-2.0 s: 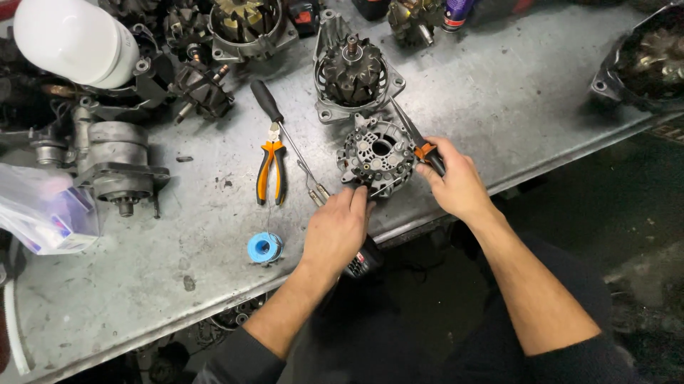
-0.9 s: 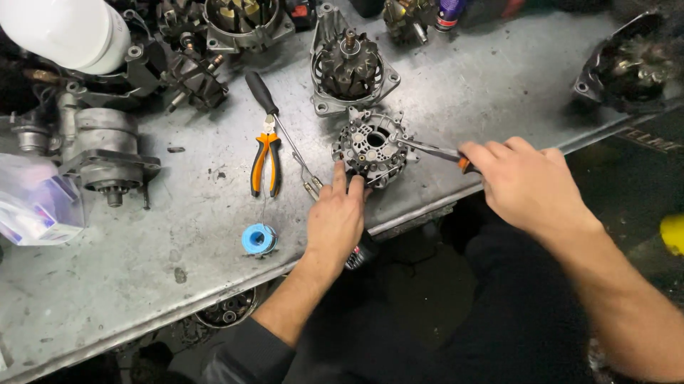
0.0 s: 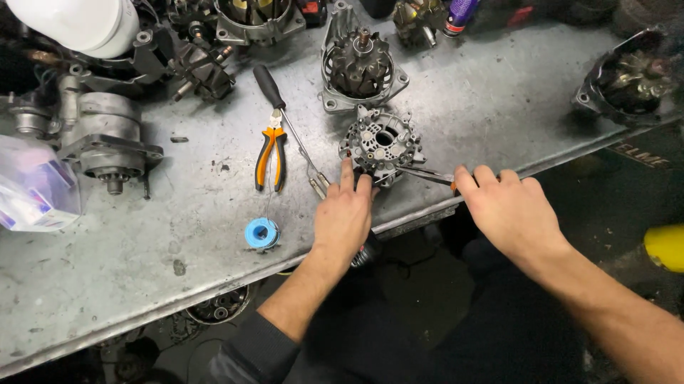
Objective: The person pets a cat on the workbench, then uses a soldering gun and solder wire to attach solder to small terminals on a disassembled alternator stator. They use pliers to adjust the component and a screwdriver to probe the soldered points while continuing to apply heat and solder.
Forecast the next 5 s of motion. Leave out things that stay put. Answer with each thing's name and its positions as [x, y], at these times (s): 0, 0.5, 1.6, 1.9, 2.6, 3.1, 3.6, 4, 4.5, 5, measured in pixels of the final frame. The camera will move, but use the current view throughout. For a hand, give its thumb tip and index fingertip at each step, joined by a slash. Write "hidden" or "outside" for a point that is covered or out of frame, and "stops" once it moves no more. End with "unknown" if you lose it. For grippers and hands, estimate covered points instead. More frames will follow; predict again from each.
orange-handled needle-nose pliers: [449, 181] [449, 183] [448, 180] [449, 176] [460, 175] [490, 155] [475, 153] stops
short black-handled screwdriver: [359, 174] [360, 173] [361, 174] [361, 173] [356, 194] [188, 236] stops
blue spool of solder wire: [262, 234] [262, 234] [262, 234] [262, 234] [262, 234] [262, 234] [268, 238] [310, 275] [376, 367] outside
left hand: [372, 192]/[358, 186] [373, 192]/[359, 185] [374, 191]/[361, 179] [374, 191]/[361, 180] [357, 204]/[344, 186] [196, 243]/[178, 240] [289, 249]/[268, 216] [321, 279]/[312, 247] [378, 338]/[393, 345] [347, 370]/[362, 340]
right hand: [476, 195]/[468, 165] [476, 198]/[468, 172] [483, 186]/[462, 168] [478, 170]/[466, 167] [487, 189]/[480, 172] [493, 175]/[506, 155] [476, 180]/[490, 147] [407, 278]/[403, 233] [432, 280]/[409, 268] [408, 245]/[409, 230]

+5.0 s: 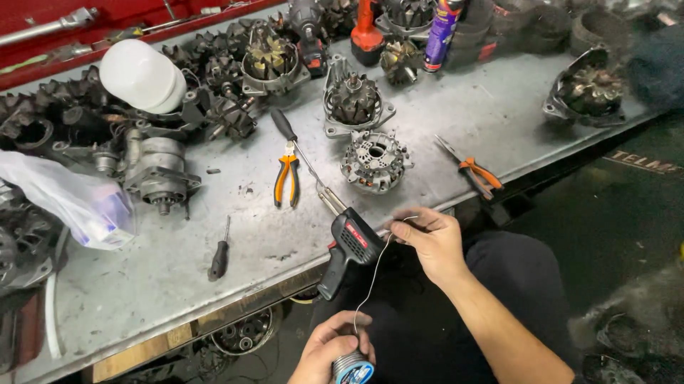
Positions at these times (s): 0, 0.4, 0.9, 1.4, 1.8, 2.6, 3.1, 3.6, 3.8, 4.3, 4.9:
blue spool of solder wire: [353, 370] [356, 367] [305, 354] [292, 382] [306, 366] [358, 266] [361, 283] [368, 282] [373, 284] hidden hidden
black soldering gun: [354, 238] [354, 238] [354, 238] [360, 252] [481, 317] [490, 214] [487, 211] [494, 220] [494, 219] [497, 228] [485, 225]
left hand: [355, 342]/[367, 320] [355, 341]/[367, 297] [299, 328]/[285, 289] [274, 349]/[274, 318] [293, 332]/[294, 303] [352, 245]/[349, 224] [357, 261]/[353, 237] [362, 260]/[356, 240] [367, 259]/[362, 239] [376, 318]/[379, 294] [368, 346]/[379, 325]
right hand: [397, 229]/[397, 217] [389, 230]/[402, 208] [347, 281]/[347, 279] [352, 272]/[340, 265] [445, 352]/[429, 289] [474, 233]/[455, 212] [496, 238]/[465, 213] [502, 251]/[474, 221] [498, 253]/[472, 238] [474, 263]/[470, 233] [456, 268]/[464, 227]

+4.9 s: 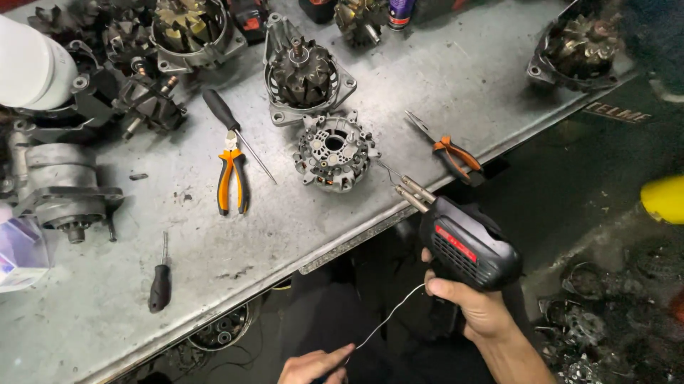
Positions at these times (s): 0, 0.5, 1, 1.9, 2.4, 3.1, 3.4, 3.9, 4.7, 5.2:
blue spool of solder wire: hidden [313, 372] [325, 320] [321, 308] stops
black soldering gun: [467, 245] [482, 245] [484, 245] [465, 237] stops
left hand: [340, 373]/[351, 349] [308, 350]/[306, 324] [319, 293]/[316, 265] [312, 283]/[309, 257] stops
right hand: [434, 291]/[441, 237] [456, 283]/[454, 238] [479, 281]/[456, 232] [463, 269]/[435, 236] [458, 270]/[434, 232] [456, 273]/[437, 228] [458, 272]/[438, 228] stops

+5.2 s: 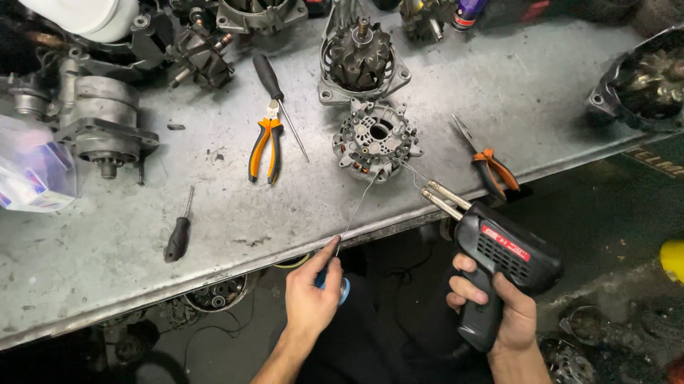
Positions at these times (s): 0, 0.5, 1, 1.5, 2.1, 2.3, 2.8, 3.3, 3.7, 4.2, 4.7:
blue spool of solder wire: [342, 289] [348, 296] [353, 298] [344, 292] [346, 293] [345, 292] [345, 292] [346, 290] [347, 294] stops
left hand: [335, 265]/[337, 241] [345, 270]/[347, 245] [347, 271]/[350, 246] [338, 266]/[340, 241] [339, 266]/[342, 243] [338, 266]/[339, 242] [339, 265]/[340, 241] [342, 269]/[344, 245] [342, 266]/[347, 243] [343, 267]/[351, 244] [345, 266]/[352, 245]
right hand: [497, 282]/[477, 235] [496, 280]/[477, 233] [496, 280]/[478, 232] [492, 284]/[476, 233] [492, 285]/[474, 236] [491, 285]/[472, 238] [492, 283]/[478, 232] [484, 289]/[473, 238] stops

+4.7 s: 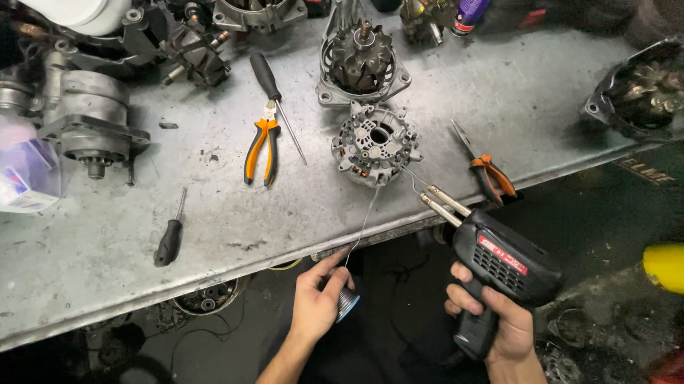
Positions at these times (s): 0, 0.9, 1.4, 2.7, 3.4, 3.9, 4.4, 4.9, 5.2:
left hand: [342, 273]/[349, 251] [332, 270]/[336, 247] stops

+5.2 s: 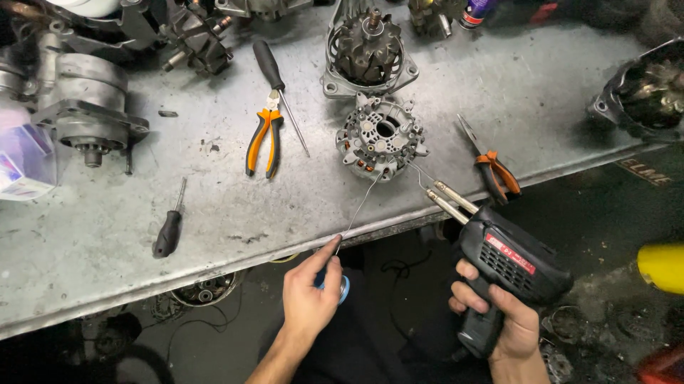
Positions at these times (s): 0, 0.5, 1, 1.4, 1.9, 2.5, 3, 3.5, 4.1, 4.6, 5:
blue spool of solder wire: [341, 288] [341, 287] [342, 287] [343, 289] [340, 308] [341, 297] [344, 266] [353, 260] [360, 266] [366, 265] [366, 265]
black soldering gun: [511, 258] [511, 258] [509, 257] [501, 264] [513, 270] [532, 275] [523, 260] [528, 261] [511, 266] stops
left hand: [335, 264]/[336, 240] [335, 263]/[335, 240] [335, 263]/[338, 239] [344, 269]/[344, 237] [340, 279]/[349, 259] [334, 248]/[347, 238] [320, 205]/[350, 238] [344, 212]/[356, 201] [354, 221]/[360, 194] [360, 220]/[367, 194] [361, 220]/[367, 195]
right hand: [492, 295]/[485, 240] [495, 296]/[486, 240] [493, 296]/[483, 242] [469, 305]/[470, 252] [485, 310]/[483, 249] [509, 309]/[493, 245] [502, 298]/[481, 242] [504, 296]/[469, 250] [484, 304]/[484, 244] stops

